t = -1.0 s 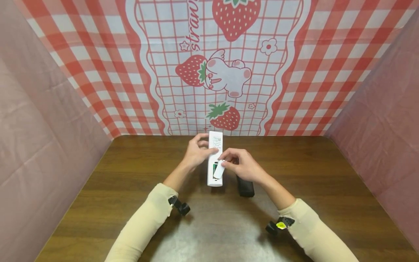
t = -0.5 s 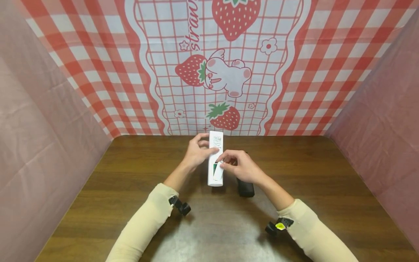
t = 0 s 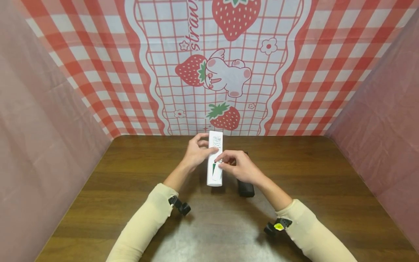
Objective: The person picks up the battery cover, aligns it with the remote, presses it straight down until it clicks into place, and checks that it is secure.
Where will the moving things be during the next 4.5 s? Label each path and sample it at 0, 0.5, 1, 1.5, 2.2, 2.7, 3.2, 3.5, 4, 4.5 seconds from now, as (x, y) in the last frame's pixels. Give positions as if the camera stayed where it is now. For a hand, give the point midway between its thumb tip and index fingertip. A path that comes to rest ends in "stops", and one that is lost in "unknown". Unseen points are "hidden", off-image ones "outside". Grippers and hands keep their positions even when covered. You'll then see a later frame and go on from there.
right hand: (222, 164) (220, 164) (219, 164) (218, 163) (219, 161) (223, 154) stops

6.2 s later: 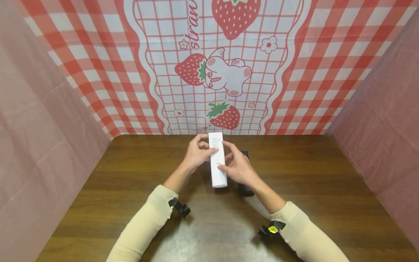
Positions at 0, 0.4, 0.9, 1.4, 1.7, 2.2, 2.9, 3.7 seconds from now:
white remote control: (217, 160) (218, 160) (220, 163) (220, 166) (220, 167) (219, 169) stops
white battery cover: (219, 173) (219, 174) (221, 175) (221, 178) (221, 179) (220, 180) stops
left hand: (218, 143) (219, 143) (219, 147) (219, 151) (220, 153) (219, 155) (218, 158) (219, 159)
right hand: (225, 153) (225, 154) (226, 156) (226, 159) (226, 160) (225, 163) (225, 165) (224, 167)

